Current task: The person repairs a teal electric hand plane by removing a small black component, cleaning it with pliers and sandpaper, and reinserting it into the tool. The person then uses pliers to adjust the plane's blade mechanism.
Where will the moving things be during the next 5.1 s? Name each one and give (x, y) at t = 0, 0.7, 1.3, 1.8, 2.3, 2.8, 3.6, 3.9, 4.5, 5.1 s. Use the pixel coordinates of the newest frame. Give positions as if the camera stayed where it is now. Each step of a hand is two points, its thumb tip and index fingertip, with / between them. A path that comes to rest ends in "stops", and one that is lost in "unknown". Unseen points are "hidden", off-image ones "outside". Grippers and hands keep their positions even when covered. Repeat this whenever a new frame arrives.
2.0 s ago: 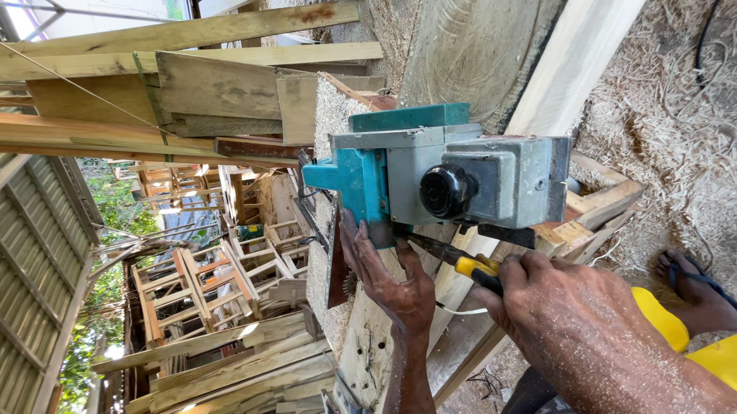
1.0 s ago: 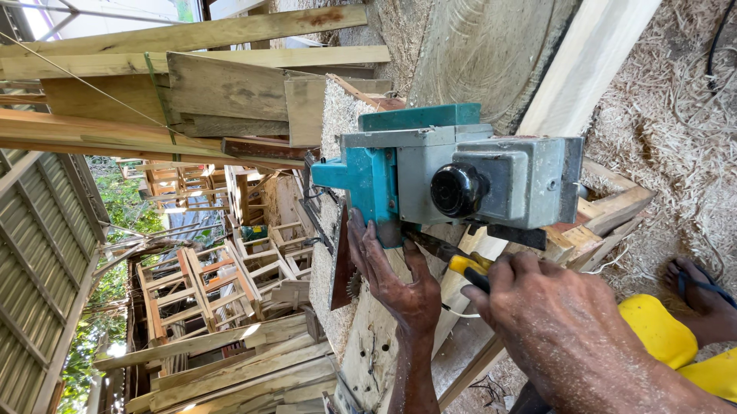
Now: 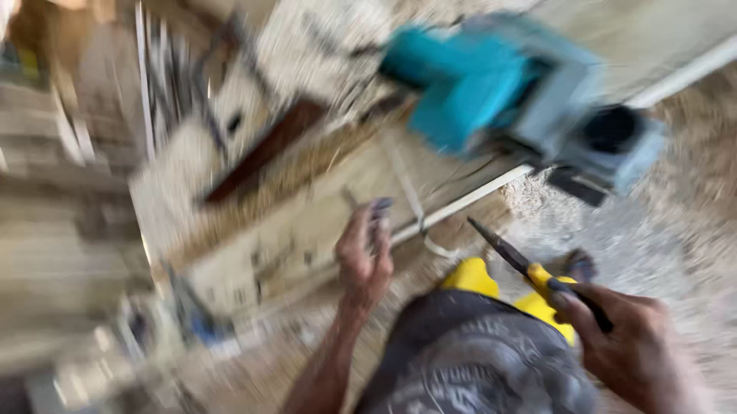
teal and grey electric hand plane: (518, 98) (518, 98) (518, 98) (518, 98) (518, 98) (518, 98) (465, 163) (431, 181) (430, 187) (376, 163)
yellow-handled needle-nose pliers: (532, 271) (308, 259) (313, 295) stops
small black carbon brush: (381, 205) (212, 393) (189, 378) (174, 368) (183, 371) (196, 333) (413, 308) (478, 290) (391, 234) (263, 150)
left hand: (383, 224)/(380, 203) (208, 400)/(208, 391) (231, 319)/(228, 311) (174, 370)/(176, 365) (184, 374)/(185, 372) (195, 338)/(192, 331) (278, 258)/(274, 235) (403, 289)/(435, 271) (420, 293)/(448, 288) (290, 231)/(236, 204)
right hand: (558, 298)/(564, 292) (315, 265)/(319, 256) (250, 277)/(250, 274) (222, 322)/(220, 321) (208, 351)/(212, 344) (199, 326)/(200, 324) (413, 315)/(414, 306) (481, 293)/(477, 287) (474, 282)/(475, 282) (276, 147)/(272, 150)

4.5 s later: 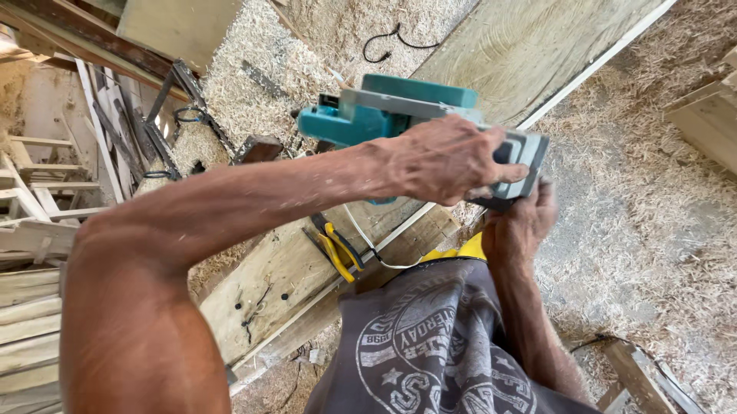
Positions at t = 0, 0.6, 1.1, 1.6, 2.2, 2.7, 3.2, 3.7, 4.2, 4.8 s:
teal and grey electric hand plane: (409, 127) (351, 100) (335, 135) (370, 127) (389, 102) (392, 96) (388, 95) (384, 102) stops
small black carbon brush: (454, 124) outside outside hidden hidden hidden hidden hidden hidden hidden
left hand: (493, 182)/(523, 170) (354, 121)/(305, 72) (318, 107)/(227, 76) (310, 97)/(223, 71) (297, 89)/(212, 59) (314, 91)/(233, 62) (312, 90)/(228, 63) (309, 91)/(226, 59) (307, 88)/(230, 56) (310, 87)/(237, 59)
right hand: (528, 173)/(525, 174) outside outside (358, 101)/(351, 97) (367, 98)/(350, 96) (380, 110)/(371, 109) (368, 121)/(362, 113) (377, 108)/(367, 112) stops

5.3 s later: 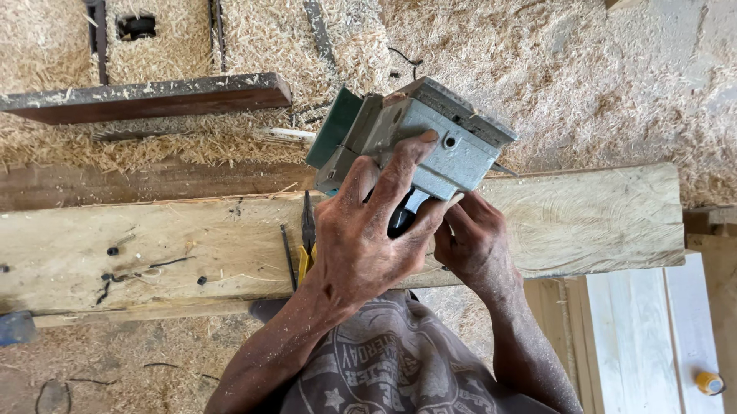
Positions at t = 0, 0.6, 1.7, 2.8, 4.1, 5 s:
teal and grey electric hand plane: (409, 147) (418, 144) (454, 164) (464, 163) (442, 118) (377, 102)
left hand: (451, 204)/(424, 137) (454, 202)/(434, 144) (464, 218)/(468, 163) (475, 223)/(487, 165) (447, 163)/(426, 88) (392, 140)/(358, 65)
right hand: (443, 215)/(441, 214) (444, 222)/(443, 205) (443, 214)/(447, 197) (431, 232)/(431, 219) (425, 192)/(423, 193) (385, 184)/(384, 185)

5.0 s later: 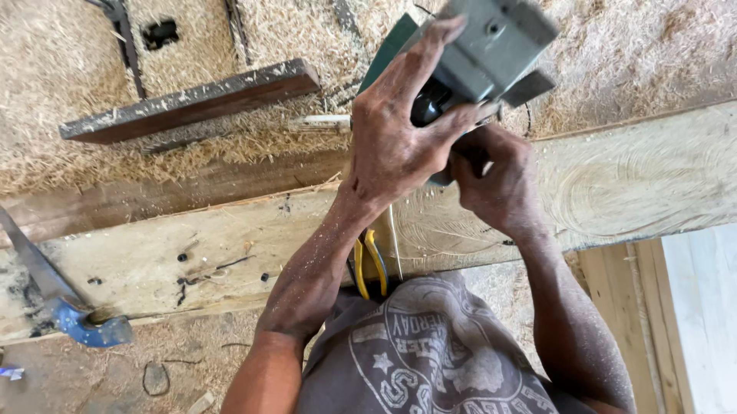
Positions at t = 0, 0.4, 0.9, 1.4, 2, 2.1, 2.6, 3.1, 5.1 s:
teal and grey electric hand plane: (466, 67) (369, 94) (324, 87) (323, 96) (349, 101) (344, 105) (329, 67) (327, 72) hidden
left hand: (483, 107)/(444, 27) (381, 133)/(336, 55) (341, 137)/(297, 69) (393, 118)/(353, 55) (420, 91)/(385, 57) (412, 88)/(373, 51) (375, 93)/(306, 30) (368, 104)/(301, 34) unknown
right hand: (460, 155)/(460, 157) (406, 169)/(405, 162) (376, 172)/(371, 166) (409, 164)/(407, 171) (477, 156)/(475, 154) (477, 154)/(474, 151) (395, 160)/(392, 154) (401, 150)/(405, 152) (297, 269)/(289, 258)

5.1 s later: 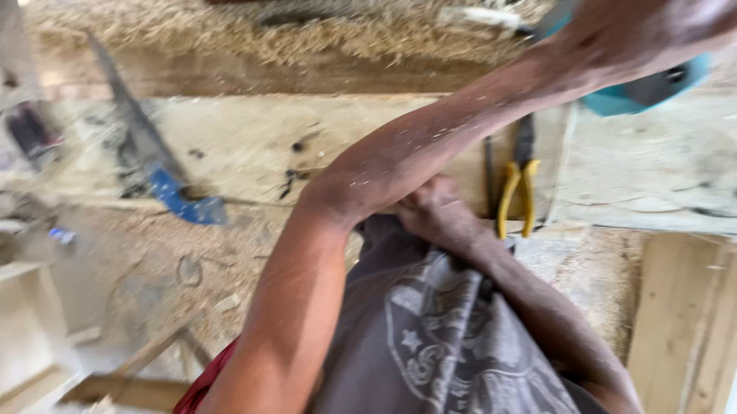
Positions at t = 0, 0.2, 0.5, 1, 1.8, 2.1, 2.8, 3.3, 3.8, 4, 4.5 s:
small round black cap: hidden hidden (536, 177) (632, 156) (681, 118) (683, 99) hidden hidden hidden hidden hidden
right hand: (401, 204)/(394, 190) (379, 223)/(369, 207) (524, 190)/(521, 180) (633, 168)/(631, 149) (661, 139)/(673, 120) (654, 122)/(673, 102) (655, 100)/(648, 94) (657, 98)/(655, 87) (657, 103)/(652, 93) (656, 103)/(646, 93) (682, 102)/(696, 82)

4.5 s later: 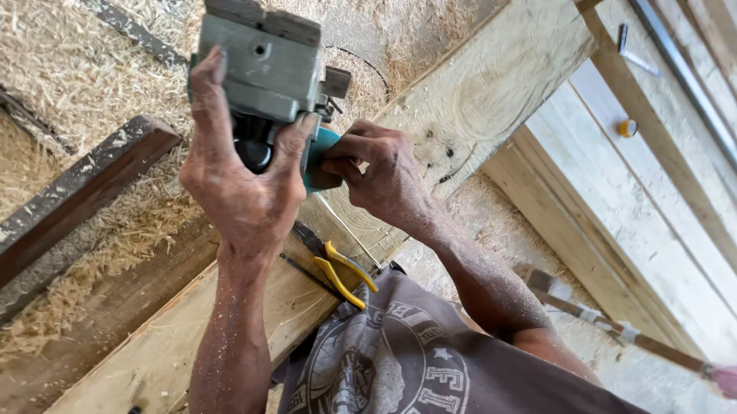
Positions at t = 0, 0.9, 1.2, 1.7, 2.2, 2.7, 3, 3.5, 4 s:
teal and grey electric hand plane: (267, 92) (268, 114) (268, 107) (261, 93) (247, 87) (237, 84) (240, 88) (258, 108) (273, 116)
left hand: (308, 117)/(219, 69) (302, 115)/(230, 71) (303, 112)/(220, 61) (304, 108)/(206, 56) (305, 112)/(202, 55) (302, 110)/(194, 59) (308, 113)/(194, 55) (294, 112)/(227, 68) (301, 106)/(254, 79)
right hand: (333, 165)/(325, 154) (334, 154)/(323, 151) (329, 151)/(323, 150) (333, 157)/(320, 152) (330, 155)/(320, 155) (332, 152)/(324, 152) (338, 153)/(336, 157) (336, 141)/(338, 147) (340, 145)/(336, 150)

